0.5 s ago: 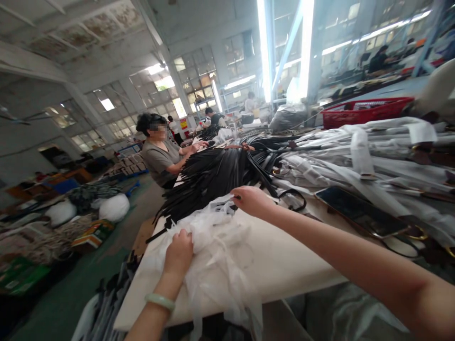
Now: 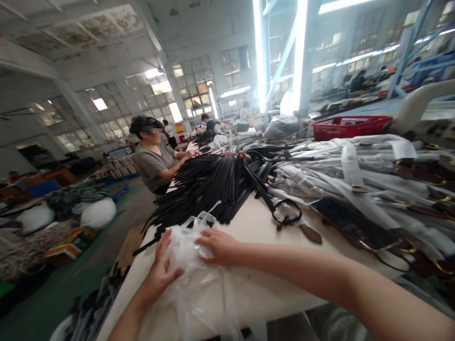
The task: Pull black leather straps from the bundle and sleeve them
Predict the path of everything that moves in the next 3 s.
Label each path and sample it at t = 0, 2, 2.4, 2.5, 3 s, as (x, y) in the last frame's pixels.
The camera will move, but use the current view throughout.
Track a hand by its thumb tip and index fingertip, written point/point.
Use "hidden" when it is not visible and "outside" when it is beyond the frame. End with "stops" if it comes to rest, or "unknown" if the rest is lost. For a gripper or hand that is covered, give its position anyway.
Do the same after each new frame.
bunch of translucent white sleeves: (193, 265) (189, 214) stops
tied bundle of black leather straps: (226, 178) (230, 187) (229, 193) (229, 190) (226, 199)
right hand: (199, 265)/(193, 249) (218, 239)/(213, 234) (228, 245)/(207, 235) (234, 260)/(206, 244) (246, 301)/(223, 273)

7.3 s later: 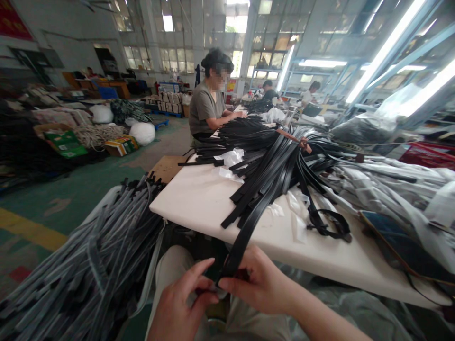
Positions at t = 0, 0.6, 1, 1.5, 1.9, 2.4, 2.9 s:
black leather strap: (247, 232) (259, 242) (261, 241) (268, 232) (283, 242) (296, 247) (270, 242)
translucent plastic sleeve: (220, 293) (220, 310) (222, 311) (229, 292) (225, 289) (225, 281) (231, 280)
left hand: (209, 292)/(213, 262) (214, 301)/(216, 267) (227, 288)/(221, 257) (225, 285)/(217, 249) (231, 270)/(221, 241) (235, 277)/(231, 244) (237, 267)/(231, 234)
right hand: (217, 291)/(220, 301) (222, 291)/(212, 296) (233, 273)/(215, 265) (254, 238)/(237, 237) (239, 266)/(225, 259) (238, 274)/(228, 257) (248, 244)/(237, 239)

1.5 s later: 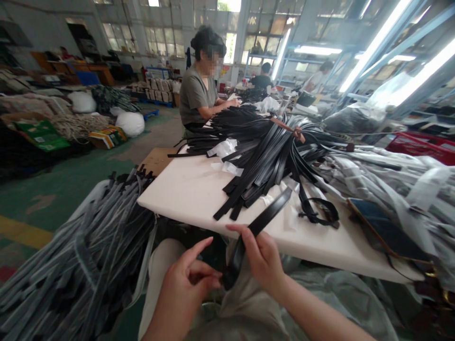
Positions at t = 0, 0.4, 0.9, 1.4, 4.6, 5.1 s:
black leather strap: (259, 224) (274, 233) (288, 237) (262, 233) hidden hidden
translucent plastic sleeve: (220, 283) (216, 282) (216, 274) (222, 272) hidden hidden
left hand: (216, 277)/(209, 242) (222, 263)/(213, 234) (226, 270)/(222, 236) (228, 259)/(222, 227) unknown
right hand: (245, 230)/(228, 229) (229, 259)/(216, 253) (229, 267)/(218, 251) (239, 236)/(228, 232) unknown

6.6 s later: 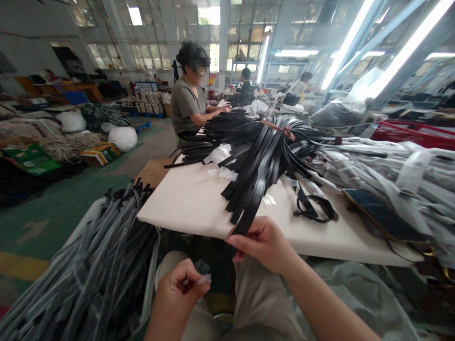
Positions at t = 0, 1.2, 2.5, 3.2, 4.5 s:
black leather strap: (252, 207) (239, 217) (240, 271) (234, 289) hidden
translucent plastic sleeve: (204, 281) (200, 303) (197, 299) (160, 331) (93, 199)
left hand: (208, 279)/(198, 294) (205, 283)/(204, 307) (190, 297)/(196, 300) (208, 296)/(218, 293) (112, 189)/(99, 187)
right hand: (229, 237)/(231, 244) (225, 237)/(217, 243) (238, 254)/(238, 275) (210, 285)/(218, 302) (266, 230)/(260, 225)

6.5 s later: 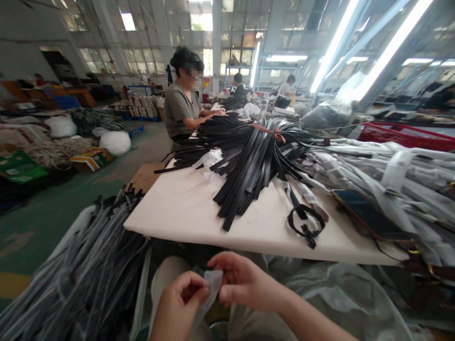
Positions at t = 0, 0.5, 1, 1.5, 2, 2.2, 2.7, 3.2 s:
black leather strap: hidden hidden (231, 213) (230, 244) (240, 245) (236, 247) (233, 249) (257, 280)
translucent plastic sleeve: (209, 292) (200, 293) (199, 306) (197, 320) (196, 314) (201, 316) (183, 317) (183, 336)
right hand: (214, 295)/(210, 282) (202, 283)/(198, 292) (224, 213)/(235, 225) (221, 253)/(235, 271) (208, 302)/(209, 311) (203, 313)/(211, 324) (211, 264)/(204, 270) (199, 318)/(202, 333)

